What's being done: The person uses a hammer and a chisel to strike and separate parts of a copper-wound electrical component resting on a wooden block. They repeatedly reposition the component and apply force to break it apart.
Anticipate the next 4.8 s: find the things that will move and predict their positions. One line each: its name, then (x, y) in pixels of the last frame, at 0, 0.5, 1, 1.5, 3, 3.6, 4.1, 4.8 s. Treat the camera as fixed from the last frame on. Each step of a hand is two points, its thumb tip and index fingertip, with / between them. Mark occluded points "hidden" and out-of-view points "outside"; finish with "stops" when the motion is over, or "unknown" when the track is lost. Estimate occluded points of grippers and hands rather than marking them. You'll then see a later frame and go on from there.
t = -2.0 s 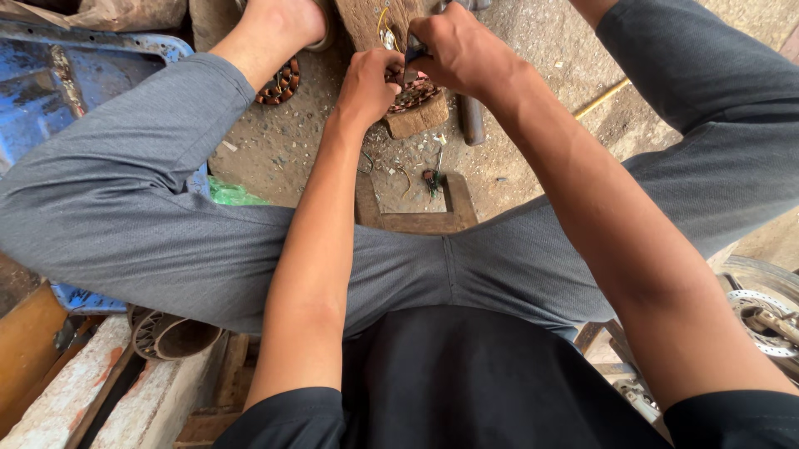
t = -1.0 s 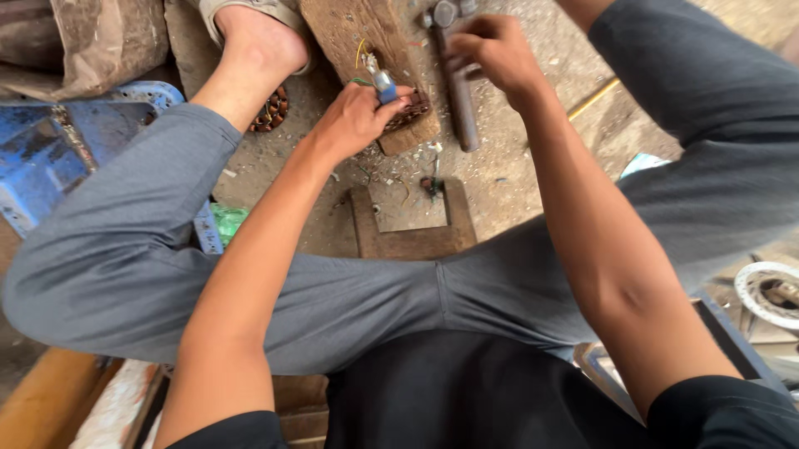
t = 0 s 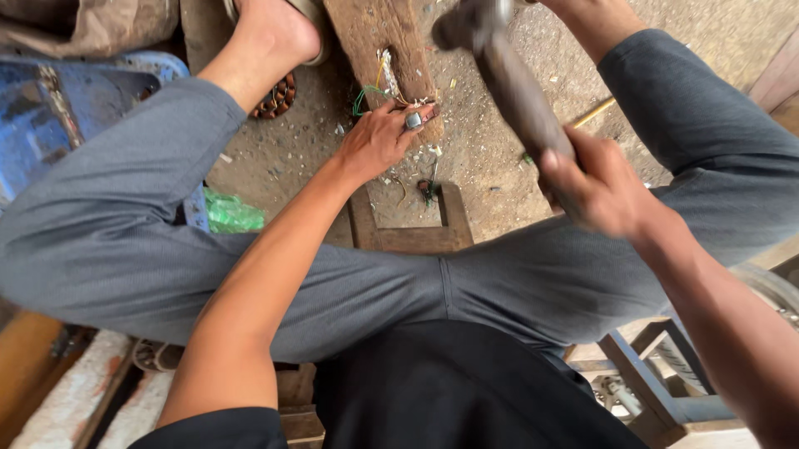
ball-peen hammer with wooden handle: (521, 97) (487, 191) (493, 177) (473, 181) (469, 185) (571, 171) (599, 196) (599, 191)
blue-handled chisel: (413, 121) hidden hidden hidden hidden (405, 102) (387, 66) (384, 56)
left hand: (421, 124)/(433, 100) (407, 136)/(426, 106) (395, 143)/(426, 115) (408, 125)/(428, 99) (400, 129)/(418, 94) (417, 115)/(418, 101) (409, 65)/(392, 81) (404, 66)/(398, 65)
right hand: (545, 156)/(543, 167) (517, 251)/(531, 236) (517, 236)/(529, 229) (506, 238)/(525, 228) (501, 245)/(515, 239) (572, 234)/(563, 241) (595, 244)/(569, 251) (600, 228)/(574, 242)

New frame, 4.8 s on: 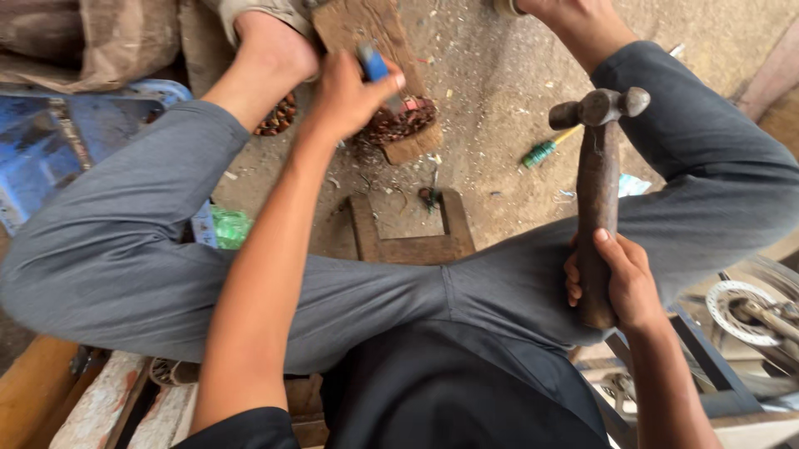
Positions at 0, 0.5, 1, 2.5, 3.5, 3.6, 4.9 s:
ball-peen hammer with wooden handle: (598, 193) (599, 188) (546, 160) (580, 141) (712, 209) (712, 210) (676, 204)
blue-handled chisel: (378, 70) (395, 83) (402, 79) (385, 87) (360, 84) (365, 80) (370, 78)
left hand: (398, 79)/(392, 78) (409, 83)/(402, 89) (409, 84)/(402, 89) (401, 89)/(401, 76) (384, 98)/(380, 85) (388, 96)/(385, 84) (388, 65)/(404, 79)
right hand: (601, 231)/(575, 244) (599, 226)/(570, 239) (553, 205)/(546, 219) (585, 216)/(576, 228) (709, 251)/(660, 254) (710, 248)/(660, 252) (664, 243)/(646, 250)

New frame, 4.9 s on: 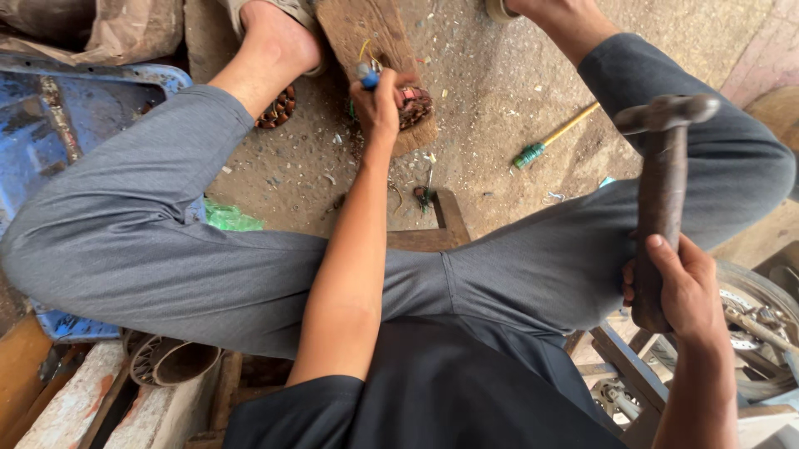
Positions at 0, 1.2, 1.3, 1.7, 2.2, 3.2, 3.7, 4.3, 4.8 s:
ball-peen hammer with wooden handle: (662, 200) (463, 175) (459, 191) (475, 181) (546, 159) (726, 231) (711, 235) (591, 182) (460, 149)
blue-handled chisel: (370, 80) (419, 124) (423, 127) (402, 132) (392, 118) (344, 59) (376, 94) (390, 111) (404, 124)
left hand: (388, 67)/(402, 82) (437, 126)/(430, 102) (442, 111)/(433, 80) (416, 118)/(413, 95) (405, 105)/(401, 98) (364, 53)/(366, 54) (396, 98)/(391, 90) (403, 103)/(399, 84) (408, 122)/(405, 102)
right hand: (653, 236)/(635, 245) (495, 226)/(513, 213) (498, 238)/(509, 224) (503, 227)/(512, 230) (558, 210)/(554, 238) (716, 279)/(680, 298) (708, 277)/(671, 294) (589, 237)/(580, 246) (490, 212)/(500, 204)

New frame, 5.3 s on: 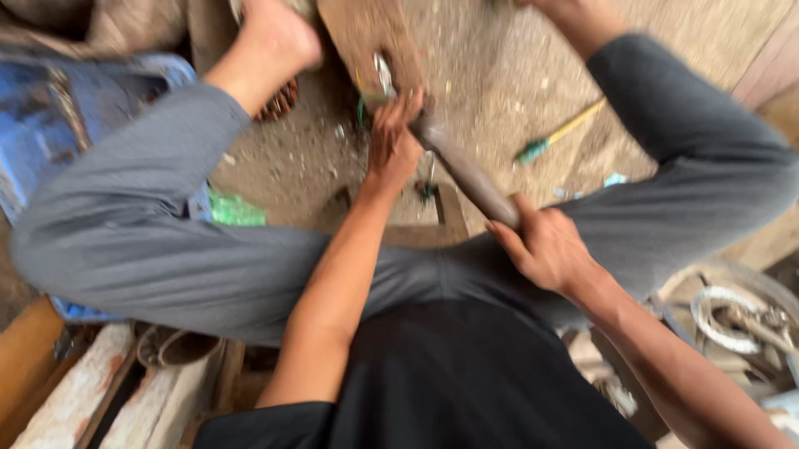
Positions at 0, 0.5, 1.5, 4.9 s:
ball-peen hammer with wooden handle: (468, 175) (496, 170) (631, 119) (469, 112)
blue-handled chisel: (415, 122) (421, 126) (329, 37) (467, 115)
left hand: (427, 125)/(422, 92) (425, 116)/(423, 89) (344, 33)/(350, 46) unknown
right hand: (496, 230)/(513, 221) (516, 230)/(523, 232) (624, 175)/(640, 174) (466, 119)/(465, 108)

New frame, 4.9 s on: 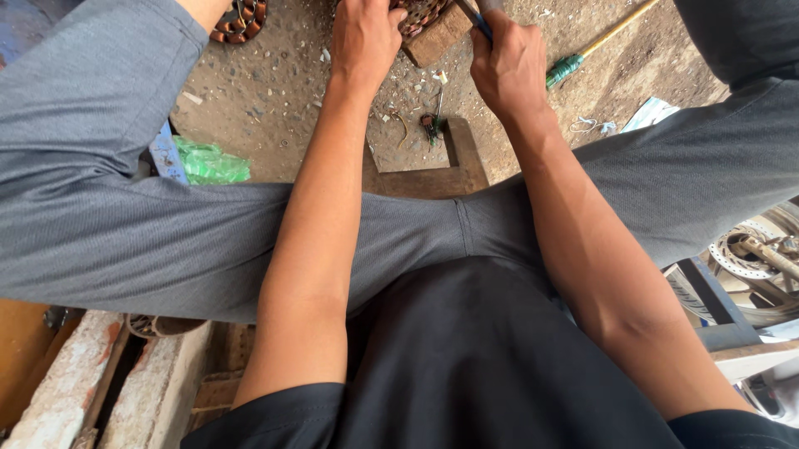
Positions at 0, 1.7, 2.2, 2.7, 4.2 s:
blue-handled chisel: (481, 24) (453, 57) (447, 61) (498, 43) (461, 21)
right hand: (480, 29)/(478, 14) (454, 59)/(448, 56) (449, 66)/(443, 60) (497, 56)/(488, 48) (458, 24)/(456, 19)

